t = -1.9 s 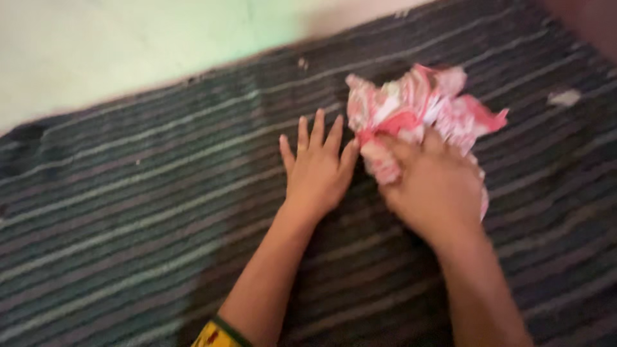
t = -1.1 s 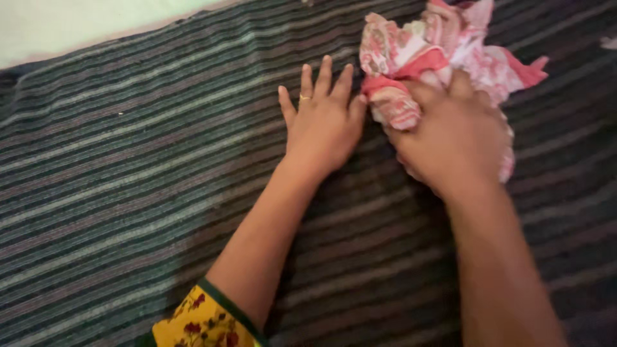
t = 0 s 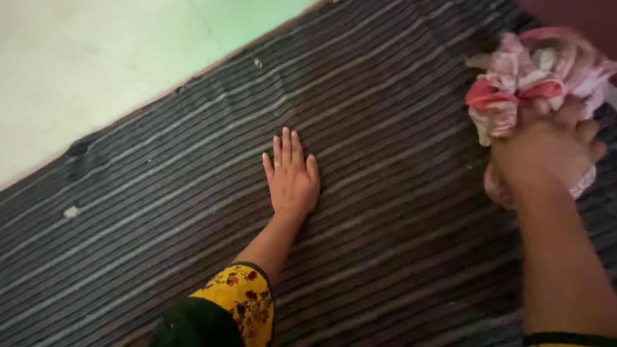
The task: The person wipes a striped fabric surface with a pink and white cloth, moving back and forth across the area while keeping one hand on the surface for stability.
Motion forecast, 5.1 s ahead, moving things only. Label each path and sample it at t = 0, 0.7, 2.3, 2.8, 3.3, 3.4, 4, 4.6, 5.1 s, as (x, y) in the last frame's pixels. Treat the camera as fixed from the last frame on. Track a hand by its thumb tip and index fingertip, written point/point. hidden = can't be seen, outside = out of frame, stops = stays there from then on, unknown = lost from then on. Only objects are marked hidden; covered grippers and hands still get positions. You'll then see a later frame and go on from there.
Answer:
pink and white cloth: (540, 96) (421, 124) outside (417, 232) (559, 336) (466, 269) outside (288, 303) outside
left hand: (309, 157)/(290, 133) (313, 159)/(292, 135) (340, 215)/(328, 178) (340, 216)/(329, 180) (338, 216)/(326, 178) (339, 218)/(328, 179) (340, 217)/(329, 179) (266, 267)/(257, 227) (270, 260)/(260, 222)
right hand: (491, 129)/(524, 103) (371, 155)/(379, 135) (539, 306)/(612, 309) (401, 242)/(427, 227) (496, 276)/(553, 288) (420, 236)/(465, 239) outside (287, 302)/(301, 276) (365, 298)/(424, 305)

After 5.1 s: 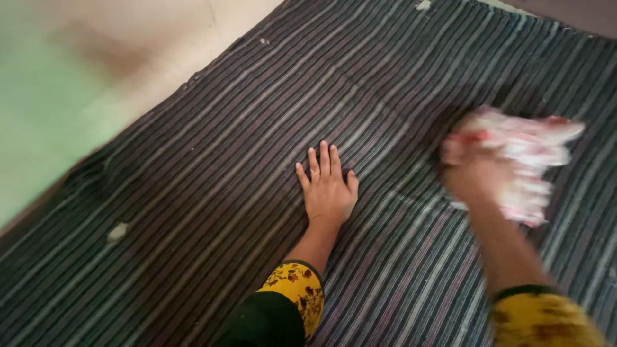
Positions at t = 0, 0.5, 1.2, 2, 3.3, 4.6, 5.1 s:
pink and white cloth: (506, 156) (483, 133) (423, 160) (567, 140) outside (522, 49) (238, 146)
left hand: (352, 172)/(331, 145) (353, 174)/(331, 146) (352, 176)/(331, 151) (384, 146)/(360, 121) (600, 138)/(611, 104) (373, 152)/(353, 126) (385, 143)/(361, 120)
right hand: (451, 142)/(485, 132) (452, 157)/(470, 138) (505, 151)/(516, 127) (545, 146)/(563, 126) outside (494, 67)/(515, 46) (266, 130)/(267, 122)

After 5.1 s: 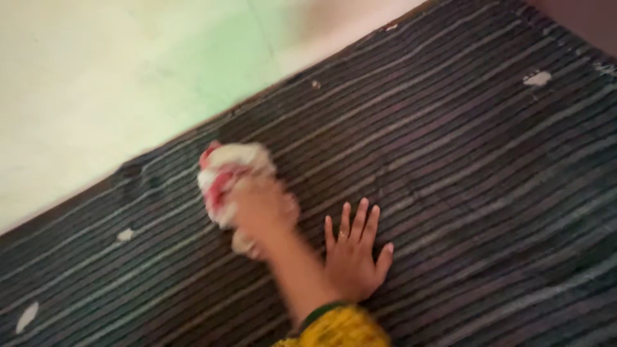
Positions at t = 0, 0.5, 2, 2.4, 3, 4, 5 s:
pink and white cloth: (241, 188) (562, 192) hidden (247, 157) (354, 240) (402, 305) hidden
left hand: (392, 243)/(375, 205) (381, 247)/(370, 204) (195, 217)/(175, 196) (196, 215)/(175, 194) (199, 228)/(179, 204) (164, 302)/(142, 276) (144, 314)/(122, 288)
right hand: (273, 180)/(281, 170) (522, 179)/(566, 154) unknown

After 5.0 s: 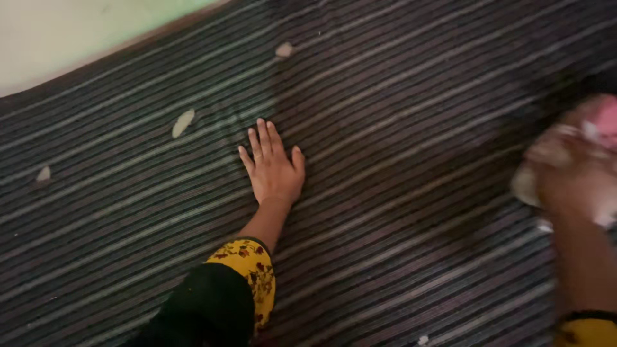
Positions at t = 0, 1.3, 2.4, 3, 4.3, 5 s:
pink and white cloth: hidden (510, 139) (546, 113) (554, 221) (479, 230) outside
left hand: (296, 149)/(268, 124) (314, 148)/(290, 120) (497, 107)/(498, 76) (499, 223)/(512, 186) (429, 221)/(446, 177) (445, 216)/(454, 173)

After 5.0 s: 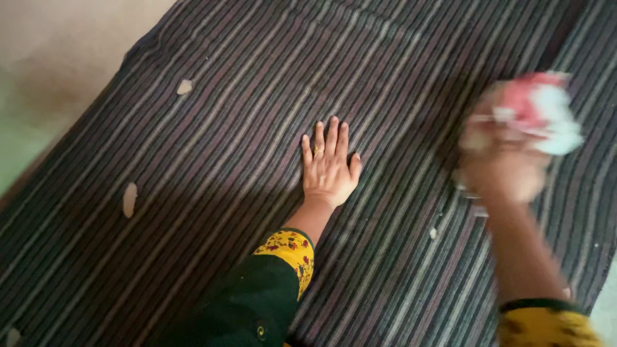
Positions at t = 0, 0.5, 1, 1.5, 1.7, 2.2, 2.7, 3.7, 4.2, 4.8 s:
pink and white cloth: (519, 125) (508, 119) (388, 136) (577, 139) (504, 127) (545, 150) (377, 150) (477, 123) (252, 103) (437, 104)
left hand: (356, 155)/(341, 122) (356, 154)/(342, 122) (354, 156)/(342, 124) (356, 155)/(342, 124) (356, 154)/(343, 122) (356, 156)/(343, 124) (354, 165)/(343, 125) (270, 119)/(242, 91) (259, 146)/(241, 113) (255, 122)/(233, 96)
right hand: (465, 143)/(504, 121) (485, 147)/(523, 133) (385, 175)/(401, 144) (523, 159)/(565, 143) (456, 156)/(486, 144) (513, 173)/(543, 168) (375, 193)/(377, 165) (432, 146)/(459, 118) (261, 153)/(249, 123) (405, 121)/(450, 103)

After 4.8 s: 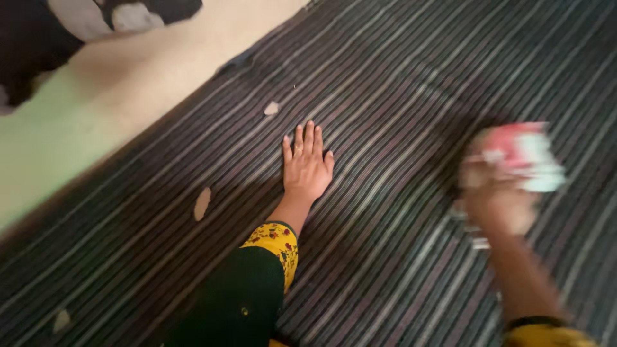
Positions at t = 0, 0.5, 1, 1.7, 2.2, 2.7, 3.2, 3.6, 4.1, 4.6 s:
pink and white cloth: (509, 169) (446, 173) (577, 230) (541, 189) (413, 157) (390, 154) (363, 127) (436, 147) (402, 142) (433, 164)
left hand: (331, 152)/(315, 124) (420, 158)/(430, 162) outside (559, 255)/(574, 204) (412, 156)/(410, 129) (391, 149)/(386, 124) (402, 158)/(398, 121) (444, 175)/(443, 156) (416, 181)/(409, 151) (351, 171)/(337, 146)
right hand: (474, 178)/(521, 170) (513, 184)/(477, 170) outside outside (452, 145)/(411, 134) (420, 174)/(423, 194) (426, 194)/(417, 224) (430, 190)/(419, 220) (428, 189)/(417, 220) (490, 193)/(484, 196)

